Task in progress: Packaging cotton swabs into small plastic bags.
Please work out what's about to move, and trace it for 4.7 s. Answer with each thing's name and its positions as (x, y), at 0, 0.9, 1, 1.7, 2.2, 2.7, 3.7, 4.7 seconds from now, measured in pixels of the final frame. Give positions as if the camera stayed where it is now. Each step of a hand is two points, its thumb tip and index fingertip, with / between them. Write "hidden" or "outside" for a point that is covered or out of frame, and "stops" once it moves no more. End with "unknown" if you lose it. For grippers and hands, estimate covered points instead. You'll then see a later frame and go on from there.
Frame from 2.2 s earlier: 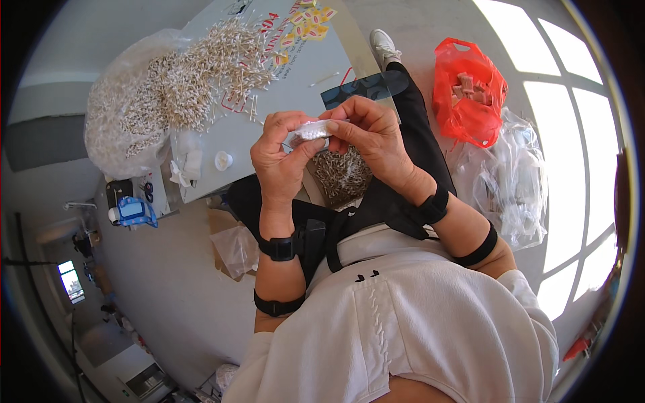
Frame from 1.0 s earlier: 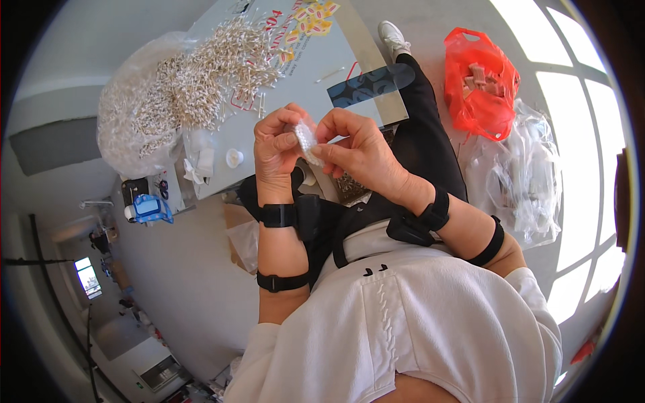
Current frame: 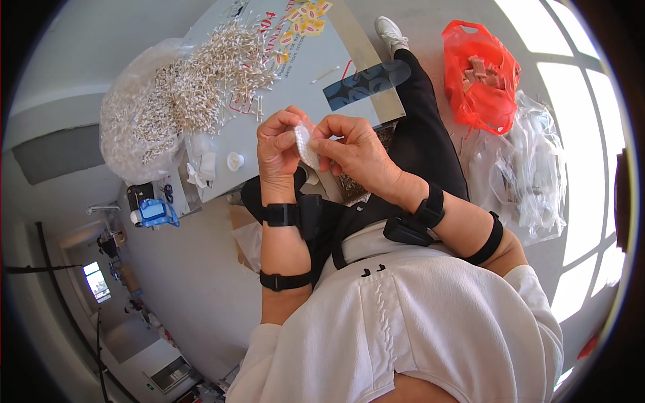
small clear bag filled with cotton swabs: (305, 145) (310, 138) (308, 137) (306, 130) (306, 133) (306, 134) (315, 128) (329, 139)
left hand: (293, 137)/(298, 123) (294, 126)/(296, 114) (292, 121)/(295, 110) (290, 111)/(293, 109) (290, 113)/(299, 111) (288, 111)/(301, 107) (337, 129)/(317, 106) (345, 146)/(335, 124)
right hand: (310, 143)/(316, 149) (320, 136)/(324, 142) (322, 135)/(326, 140) (327, 126)/(330, 129) (323, 128)/(323, 128) (321, 132)/(322, 132) (337, 135)/(327, 124) (341, 140)/(330, 118)

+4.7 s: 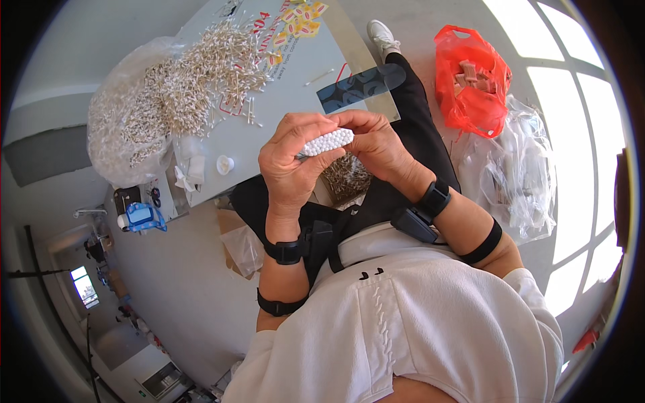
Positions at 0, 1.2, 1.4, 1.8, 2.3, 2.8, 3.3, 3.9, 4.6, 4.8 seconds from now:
empty small clear plastic bag: hidden hidden hidden hidden hidden hidden (339, 145) (351, 117) (361, 105) (378, 101)
left hand: (343, 150)/(334, 128) (347, 150)/(344, 139) (346, 148)/(337, 151) (231, 166)/(230, 167) (215, 168)/(209, 165) (224, 157)/(221, 151) (229, 163)/(229, 162) (259, 141)/(260, 144) (368, 114)/(359, 119) (379, 111)/(371, 114)
right hand: (337, 144)/(327, 122) (446, 99)/(442, 97) (410, 117)/(408, 115) (380, 120)/(378, 120) (380, 120)/(378, 122) (335, 116)/(334, 138) (349, 129)/(341, 134) (352, 111)/(344, 110) (362, 109)/(366, 116) (377, 106)/(379, 115)

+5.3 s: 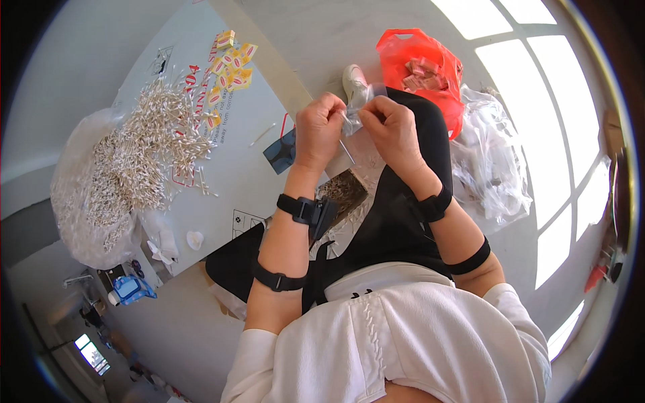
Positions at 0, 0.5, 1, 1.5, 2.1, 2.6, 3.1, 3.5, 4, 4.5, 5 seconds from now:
empty small clear plastic bag: (359, 109) (361, 92) (357, 109) (355, 114) (340, 121) (344, 117) stops
single cotton swab: (263, 134) (263, 134) (263, 134) (263, 134) (263, 134) (266, 154) (273, 169) (275, 168) (275, 168) (275, 168) hidden
row of wooden cotton swabs: hidden hidden hidden hidden hidden hidden (255, 143) (261, 147) (267, 161) stops
left hand: (342, 109)/(342, 108) (346, 95)/(344, 92) (328, 106)/(327, 103) (324, 108)/(320, 110) (230, 168)/(225, 171) (230, 171)/(223, 176) (256, 150)/(251, 151) (256, 151)/(252, 150) (249, 152)/(248, 152) (240, 162)/(236, 153) (208, 155)/(203, 142)
right hand: (362, 116)/(368, 119) (362, 110)/(358, 112) (343, 128)/(344, 129) (340, 133)/(348, 139) (338, 139)/(348, 141) (280, 147)/(278, 145) (287, 165)/(284, 158) (279, 137)/(271, 132) (282, 144)/(282, 143) (275, 138)/(268, 128) (283, 136)/(280, 130)

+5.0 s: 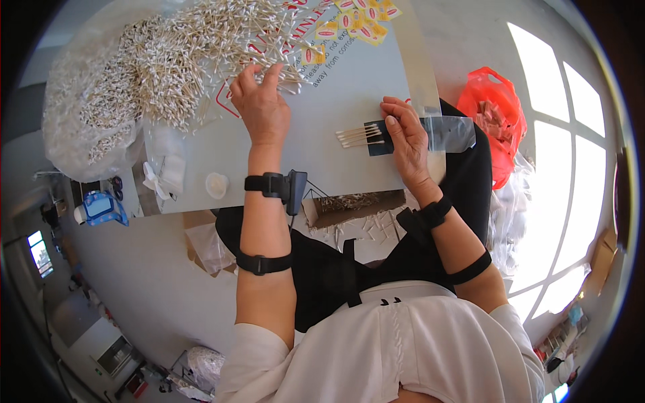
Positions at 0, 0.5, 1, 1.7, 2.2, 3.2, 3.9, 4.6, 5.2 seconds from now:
left hand: (277, 91)/(281, 73) (302, 60)/(304, 55) (332, 114)/(330, 93) (309, 116)/(312, 102) (335, 100)/(335, 97) (328, 120)/(332, 110) (305, 118)/(312, 106) (365, 135)/(357, 103) (328, 114)/(332, 99)
right hand: (388, 117)/(386, 108) (383, 120)/(383, 110) (372, 102)/(376, 89) (358, 109)/(358, 103) (364, 115)/(363, 114) (360, 116)/(357, 103) (354, 107)/(354, 103) (391, 110)/(389, 101) (372, 113)/(372, 109)

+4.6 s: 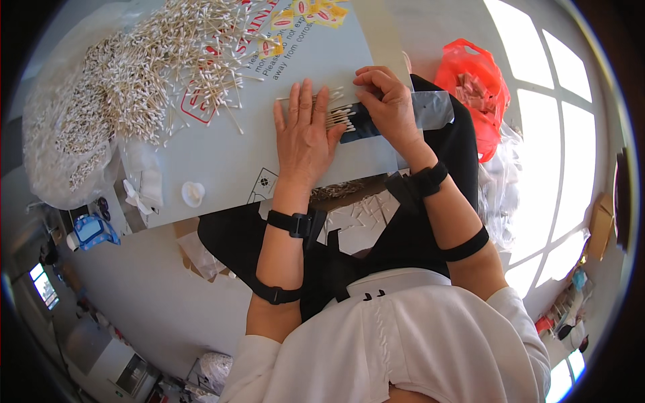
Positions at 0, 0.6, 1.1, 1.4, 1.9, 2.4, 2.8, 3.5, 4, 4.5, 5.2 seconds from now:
left hand: (336, 122)/(323, 89) (295, 106)/(297, 90) (302, 103)/(302, 98) (290, 112)/(288, 103) (323, 126)/(315, 101) (353, 147)/(332, 104) (351, 143)/(331, 104) (340, 136)/(320, 101) (306, 123)/(307, 115) (312, 116)/(311, 113) (318, 113)/(319, 97)
right hand: (361, 92)/(357, 83) (341, 98)/(340, 94) (355, 76)/(354, 74) (342, 87)/(344, 83) (352, 85)/(353, 80) (355, 114)/(350, 104) (352, 104)/(351, 102) (346, 100)/(349, 100) (357, 102)/(351, 93) (348, 99)/(346, 100) (349, 106)/(351, 102)

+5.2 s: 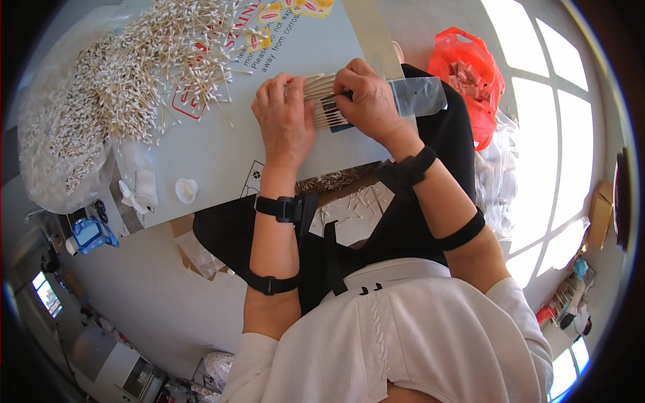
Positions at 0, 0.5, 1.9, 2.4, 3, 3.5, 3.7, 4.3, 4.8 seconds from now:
left hand: (308, 104)/(307, 88) (306, 95)/(308, 86) (285, 95)/(276, 75) (266, 89)/(267, 66) (339, 119)/(319, 78) (296, 109)/(264, 83) (275, 93)/(260, 72) (272, 102)/(262, 92) (281, 107)/(274, 95)
right hand: (339, 96)/(340, 91) (331, 78)/(332, 76) (350, 78)/(346, 60) (352, 68)/(343, 53) (368, 120)/(371, 106) (371, 89)/(367, 73) (356, 75)/(348, 57) (288, 303)/(296, 288) outside

